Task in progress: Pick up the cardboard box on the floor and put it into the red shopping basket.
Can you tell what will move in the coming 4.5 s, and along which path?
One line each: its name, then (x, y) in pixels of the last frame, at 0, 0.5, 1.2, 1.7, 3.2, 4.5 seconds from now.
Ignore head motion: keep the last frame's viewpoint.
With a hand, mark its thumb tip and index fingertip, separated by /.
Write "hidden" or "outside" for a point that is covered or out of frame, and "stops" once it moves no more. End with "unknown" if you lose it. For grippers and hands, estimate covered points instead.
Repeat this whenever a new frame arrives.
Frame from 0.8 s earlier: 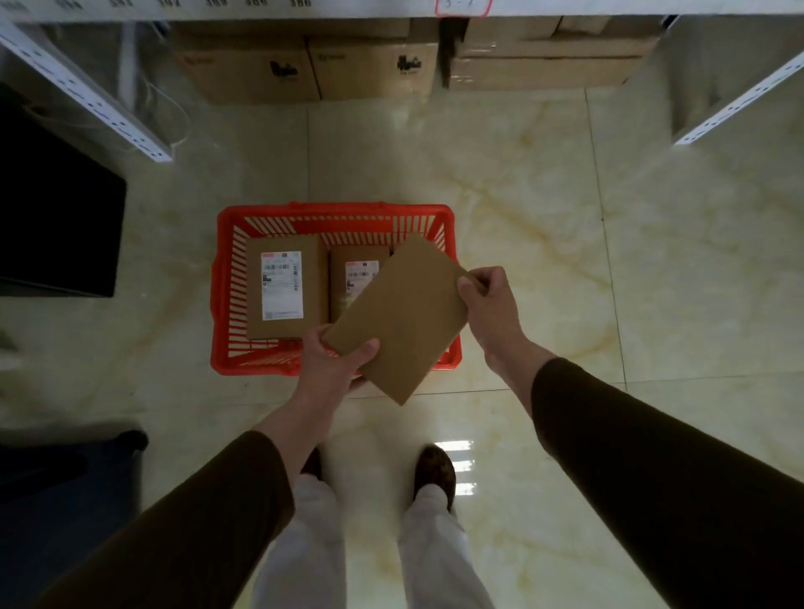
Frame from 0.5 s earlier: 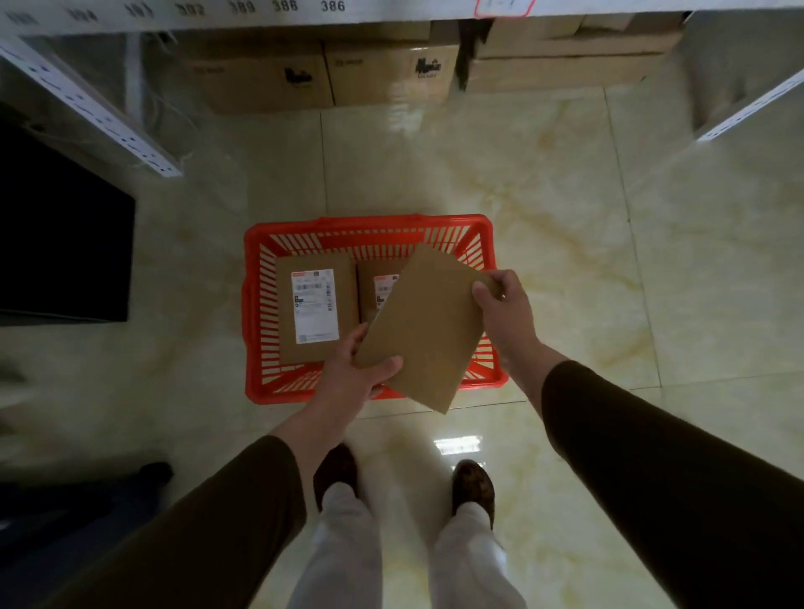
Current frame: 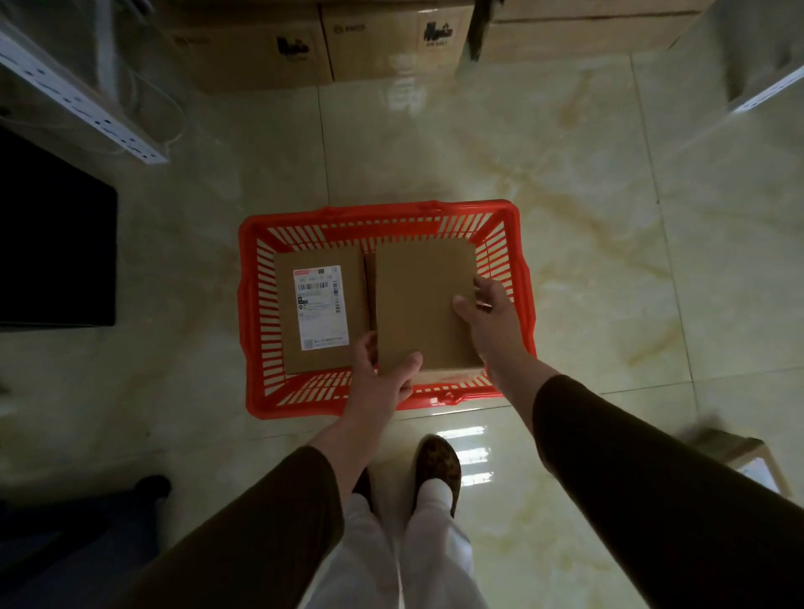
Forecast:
plain brown cardboard box: (427, 306) (411, 300) (402, 297) stops
small cardboard box with white shipping label: (744, 466) (744, 466) (744, 466) (744, 466) (744, 466) (772, 471)
left hand: (418, 354)/(383, 330) (396, 351)/(365, 319) (378, 360)/(358, 313) (383, 367)/(361, 314) outside/(790, 428) (744, 469)/(703, 441)
right hand: (460, 293)/(470, 277) (445, 326)/(451, 298) (445, 331)/(451, 296) (450, 336)/(460, 302) outside outside

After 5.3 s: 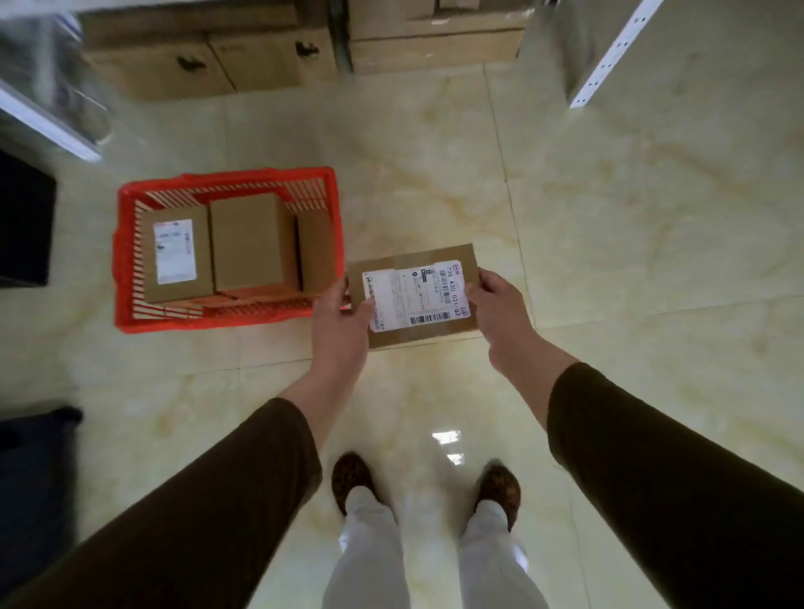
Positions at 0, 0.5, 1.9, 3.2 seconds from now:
small cardboard box with white shipping label: (415, 296) (334, 274) (303, 223) (310, 247)
left hand: (368, 300)/(365, 274) (288, 279)/(279, 258) (272, 191)/(285, 176) (282, 217)/(289, 203)
right hand: (471, 294)/(455, 277) (384, 267)/(376, 248) (294, 252)/(309, 261) (310, 267)/(312, 277)

